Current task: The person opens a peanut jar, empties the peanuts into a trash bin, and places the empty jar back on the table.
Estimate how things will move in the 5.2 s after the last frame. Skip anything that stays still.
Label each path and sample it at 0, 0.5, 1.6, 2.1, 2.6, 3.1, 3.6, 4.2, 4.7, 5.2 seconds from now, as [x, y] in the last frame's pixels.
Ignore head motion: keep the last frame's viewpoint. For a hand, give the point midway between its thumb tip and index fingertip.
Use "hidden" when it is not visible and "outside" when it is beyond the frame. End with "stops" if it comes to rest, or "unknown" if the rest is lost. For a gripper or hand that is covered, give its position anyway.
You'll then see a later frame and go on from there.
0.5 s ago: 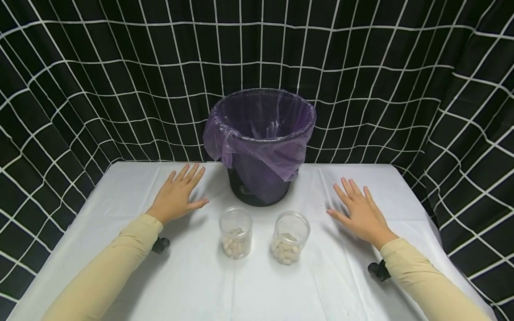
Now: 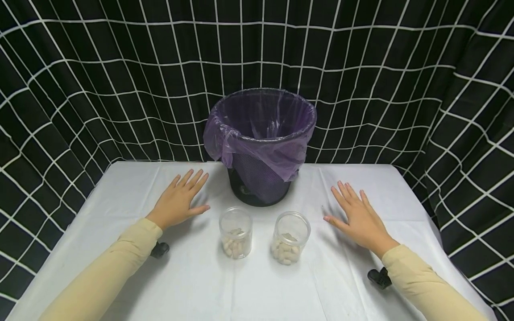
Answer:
left hand: [225, 187] [227, 193] [229, 209] [231, 212] [233, 217] [238, 220] [246, 227] [247, 227] [248, 226] [251, 226]
right hand: [333, 199] [328, 206] [317, 220] [304, 221] [289, 220] [273, 217] [252, 220] [246, 217] stops

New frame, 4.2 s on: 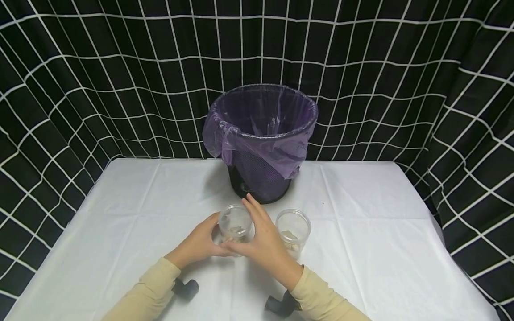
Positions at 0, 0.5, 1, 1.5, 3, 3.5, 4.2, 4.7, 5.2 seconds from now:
clear plastic peanut jar: [235, 233] [235, 233] [235, 232] [235, 233] [257, 206] [259, 205] [264, 203] [266, 205] [266, 207]
clear plastic jar lid: [235, 220] [234, 220] [235, 221] [235, 221] [273, 197] [278, 195] [283, 195] [286, 200] [287, 202]
left hand: [247, 225] [248, 224] [251, 224] [252, 225] [266, 204] [268, 203] [270, 201] [270, 203] [271, 205]
right hand: [246, 215] [246, 214] [249, 213] [250, 213] [286, 195] [290, 194] stops

